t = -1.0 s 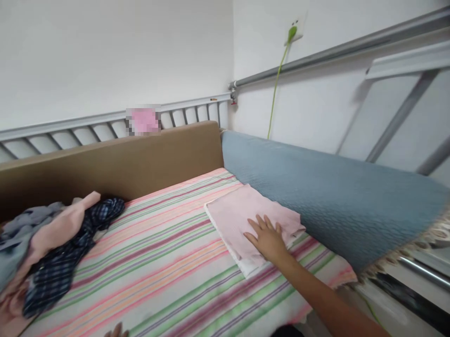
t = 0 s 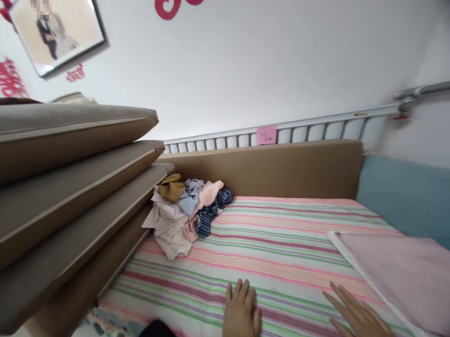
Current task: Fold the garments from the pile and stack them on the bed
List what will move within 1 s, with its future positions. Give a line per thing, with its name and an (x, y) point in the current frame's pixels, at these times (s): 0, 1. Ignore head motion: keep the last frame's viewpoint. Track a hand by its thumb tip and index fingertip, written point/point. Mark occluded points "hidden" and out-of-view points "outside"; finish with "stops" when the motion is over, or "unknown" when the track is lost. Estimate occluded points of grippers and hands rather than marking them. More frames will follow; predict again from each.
right hand: (329, 319)/(316, 293) (414, 308)/(402, 290)

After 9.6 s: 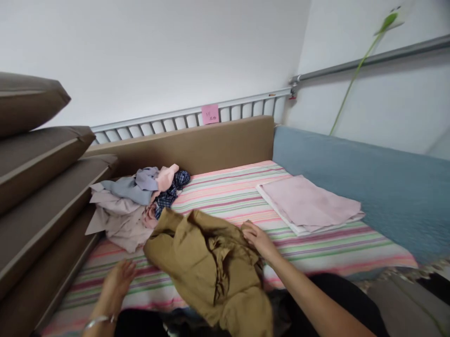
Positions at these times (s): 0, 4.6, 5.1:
olive buttoned blouse: (214, 265) (222, 249) (216, 250)
left hand: (124, 249)/(127, 254) (146, 292)/(143, 292) (132, 269)/(129, 275)
right hand: (244, 231)/(243, 224) (273, 267)/(274, 269) (272, 267)/(272, 274)

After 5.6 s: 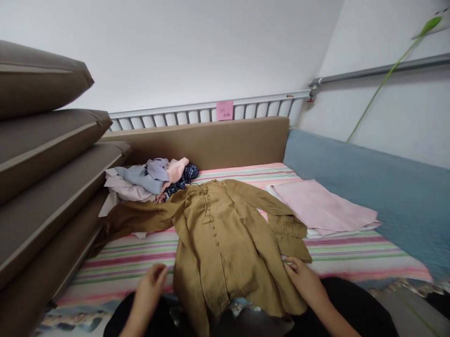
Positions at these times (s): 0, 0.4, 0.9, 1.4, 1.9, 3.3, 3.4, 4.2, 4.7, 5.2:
olive buttoned blouse: (224, 245) (222, 242) (225, 253) (228, 254) (222, 236) (222, 236) (222, 236) (222, 236) (221, 239) (212, 239)
right hand: (283, 263)/(283, 262) (279, 265)/(280, 271) (310, 244)/(308, 243) (316, 262)/(313, 258) (247, 243)/(244, 231) (249, 243)/(243, 230) (249, 244)/(243, 230) (264, 234)/(255, 225) (303, 212)/(299, 212) (222, 230)/(215, 228)

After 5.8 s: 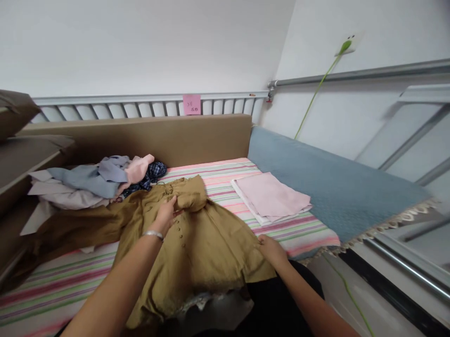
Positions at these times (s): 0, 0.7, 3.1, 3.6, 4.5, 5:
olive buttoned blouse: (186, 243) (169, 246) (175, 218) (176, 217) (174, 237) (169, 246)
left hand: (176, 196)/(176, 196) (129, 208)/(132, 204) (186, 172)/(185, 176) (188, 176)/(187, 173) (151, 236)/(150, 228) (158, 275)/(158, 251)
right hand: (258, 244)/(259, 247) (216, 275)/(212, 273) unknown

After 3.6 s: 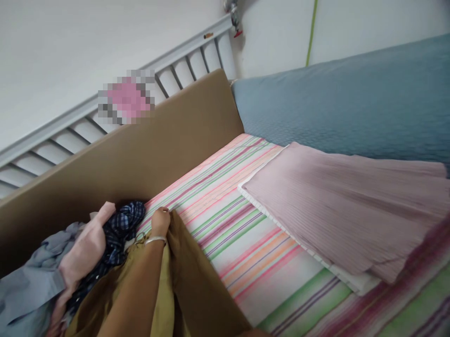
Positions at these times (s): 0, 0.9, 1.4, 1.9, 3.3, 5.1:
olive buttoned blouse: (179, 290) outside outside hidden outside outside
left hand: (170, 210)/(169, 205) outside outside unknown

